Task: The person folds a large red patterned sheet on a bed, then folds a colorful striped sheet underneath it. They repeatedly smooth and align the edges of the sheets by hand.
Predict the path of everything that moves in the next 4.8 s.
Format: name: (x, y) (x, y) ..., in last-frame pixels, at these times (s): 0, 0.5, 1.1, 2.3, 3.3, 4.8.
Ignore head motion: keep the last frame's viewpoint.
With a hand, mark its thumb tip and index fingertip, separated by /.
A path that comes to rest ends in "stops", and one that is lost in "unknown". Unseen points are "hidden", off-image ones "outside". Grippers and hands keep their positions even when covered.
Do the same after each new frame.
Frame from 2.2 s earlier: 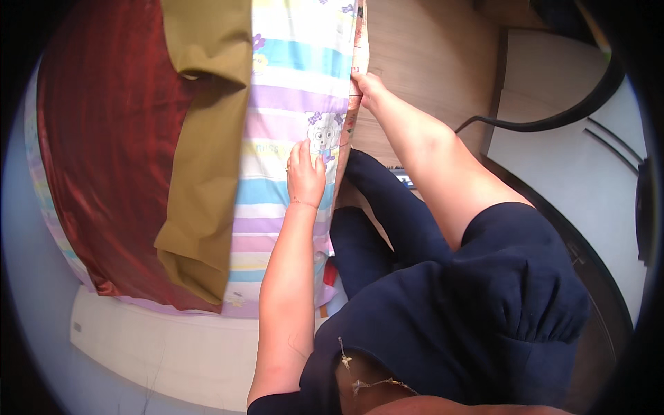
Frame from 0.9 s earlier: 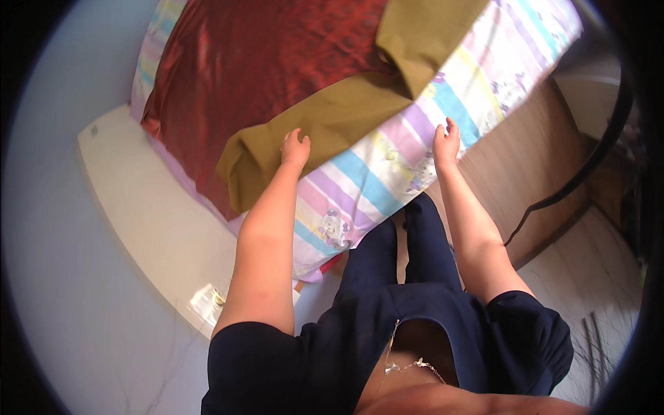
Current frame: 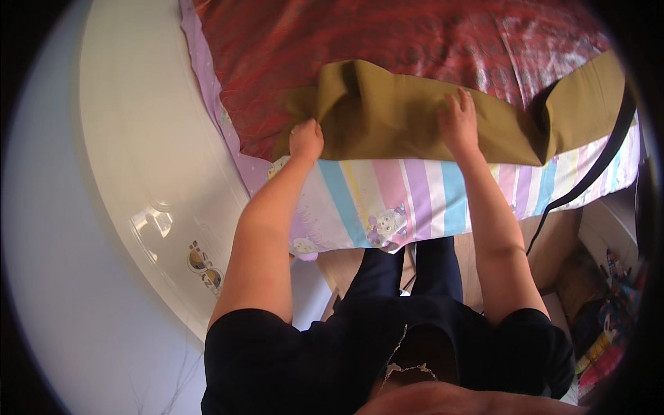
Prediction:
red patterned sheet with olive backing: (405, 57) (389, 52) stops
pastel striped sheet with cartoon sheep: (415, 197) (415, 197) (315, 203) (305, 198) (258, 63) (256, 59)
left hand: (319, 131)/(312, 121) (247, 118)/(252, 110) (197, 74)/(201, 74) (213, 75)/(205, 75) (226, 80)/(212, 81) (216, 62)/(216, 76)
right hand: (443, 109)/(449, 93) (277, 82)/(276, 73) (310, 52)/(308, 62) (314, 53)/(312, 65) (201, 27)/(203, 22) (206, 42)/(209, 39)

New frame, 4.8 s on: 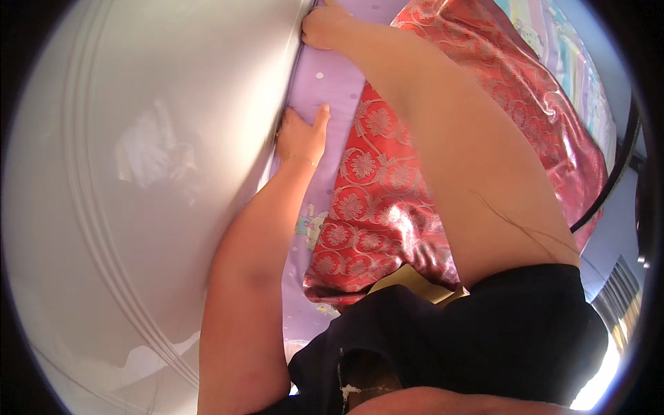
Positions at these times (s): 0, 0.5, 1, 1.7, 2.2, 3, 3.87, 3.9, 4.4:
red patterned sheet with olive backing: (410, 197) (410, 197) (511, 133) (486, 101) stops
pastel striped sheet with cartoon sheep: (332, 104) outside (527, 26) (512, 27) (521, 24) (501, 27) (493, 15) (497, 16) (484, 13)
left hand: (325, 109)/(292, 114) (306, 119)/(278, 121) (298, 122)/(273, 124) (299, 133)/(271, 132) (346, 49)/(328, 36) outside outside stops
right hand: (314, 34)/(319, 32) (335, 10)/outside (438, 24)/(455, 6) (435, 33)/(452, 12) unknown

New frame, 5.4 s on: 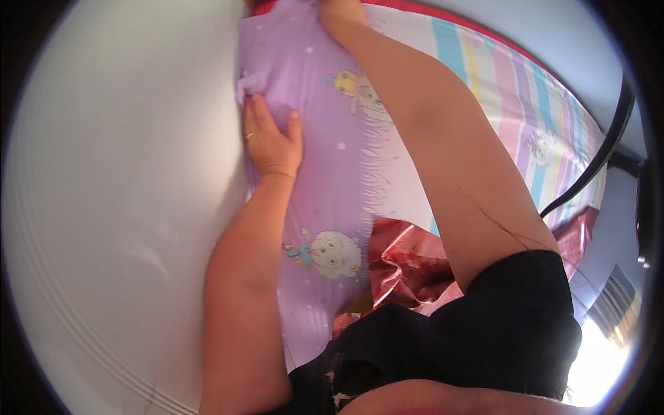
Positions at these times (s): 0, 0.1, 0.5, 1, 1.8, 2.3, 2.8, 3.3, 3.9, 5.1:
pastel striped sheet with cartoon sheep: (389, 182) (391, 184) (433, 176) (441, 176) (436, 180) (446, 170) (437, 164) (434, 179) (435, 161) (430, 179)
left hand: (289, 116)/(251, 98) (289, 115)/(253, 97) (276, 115)/(248, 99) (256, 119)/(232, 104) (240, 32)/(237, 35) (233, 5)/(226, 7) (268, 13)/(260, 7) (383, 29)/(382, 8) (376, 27)/(378, 6) (244, 14)/(247, 3)
right hand: (316, 5)/(321, 1) (311, 6)/outside (445, 69)/(459, 43) (437, 50)/(448, 27) (445, 51)/(455, 30) (445, 55)/(454, 33) (439, 58)/(450, 34) (440, 54)/(449, 33) (492, 56)/(505, 52) (478, 104)/(490, 91)

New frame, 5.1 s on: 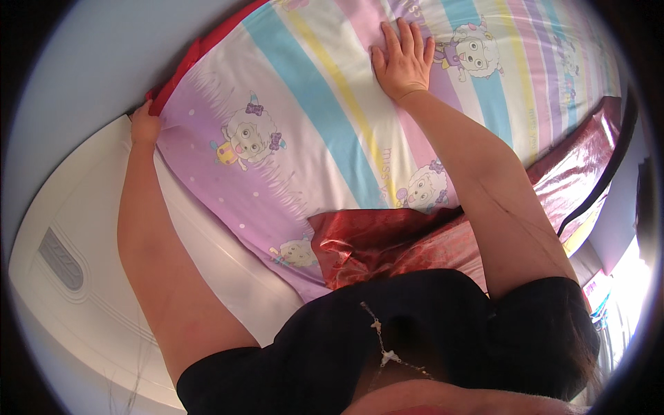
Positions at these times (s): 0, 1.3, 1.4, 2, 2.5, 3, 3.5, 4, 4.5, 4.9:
pastel striped sheet with cartoon sheep: (368, 145) (374, 148) (373, 141) (379, 133) (384, 137) (375, 135) (360, 158) (346, 167) (371, 168) (370, 171)
left hand: (152, 112)/(149, 99) (152, 110)/(150, 114) (151, 108)/(151, 111) (160, 97)/(162, 97) (160, 95)/(162, 98) (157, 97)/(159, 98) (157, 96)/(156, 98) (196, 171)/(188, 164) (227, 190)/(213, 190) (220, 190)/(209, 188)
right hand: (375, 49)/(385, 24) (382, 59)/(389, 32) (385, 57)/(392, 30) (283, 9)/outside (275, 16)/(283, 7) (260, 9)/(272, 3) (286, 67)/(287, 43) (288, 57)/(293, 27) (283, 57)/(288, 26) (301, 97)/(300, 70)

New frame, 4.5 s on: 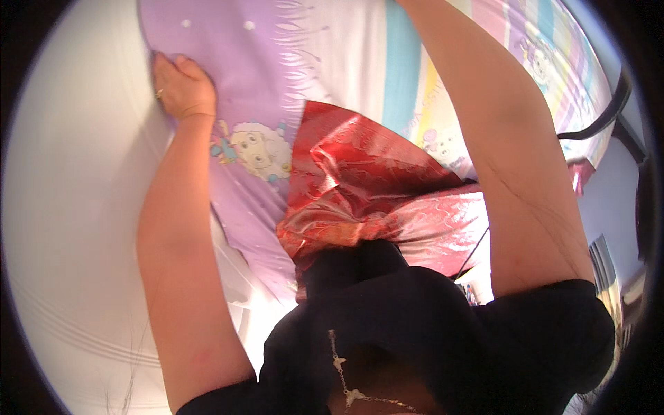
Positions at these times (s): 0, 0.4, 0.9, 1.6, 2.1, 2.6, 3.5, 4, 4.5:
red patterned sheet with olive backing: (389, 197) (389, 197) (389, 197) (389, 197) (394, 210) (429, 231) (438, 195) stops
pastel striped sheet with cartoon sheep: (399, 93) (387, 99) (410, 62) (339, 10) outside stops
left hand: (179, 61)/(157, 60) (169, 58)/(153, 58) (161, 54)/(150, 54) (131, 31)/(124, 34) (334, 101)/(333, 66) (303, 139)/(279, 128) (324, 226)/(331, 219) (342, 223)/(341, 208) (344, 219)/(344, 206)
right hand: outside outside (440, 135)/(462, 124) (442, 128)/(464, 118) (441, 121)/(465, 108) (511, 230)/(539, 245) (424, 168)/(449, 157) (426, 167)/(450, 155) (436, 169)/(459, 161)

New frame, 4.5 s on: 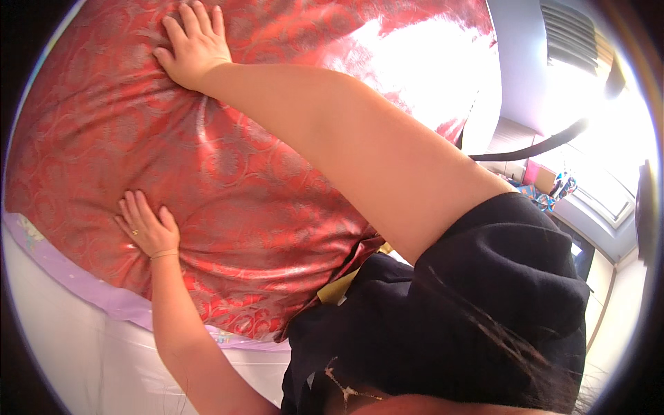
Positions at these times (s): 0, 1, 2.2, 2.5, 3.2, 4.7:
red patterned sheet with olive backing: (270, 156) (270, 156) (362, 170) (375, 180) (348, 203) (321, 229)
pastel striped sheet with cartoon sheep: (99, 293) (99, 293) (339, 297) (338, 277) (342, 279) (436, 275)
left hand: (163, 205)/(139, 190) (145, 205)/(123, 185) (323, 329)/(315, 328) (301, 330)/(301, 325) (316, 328)/(307, 329) (335, 363)/(324, 362)
right hand: (159, 53)/(171, 18) (322, 142)/(327, 114) (393, 236)/(395, 222) (398, 241)/(397, 234) (401, 256)/(399, 253) (409, 227)/(408, 222)

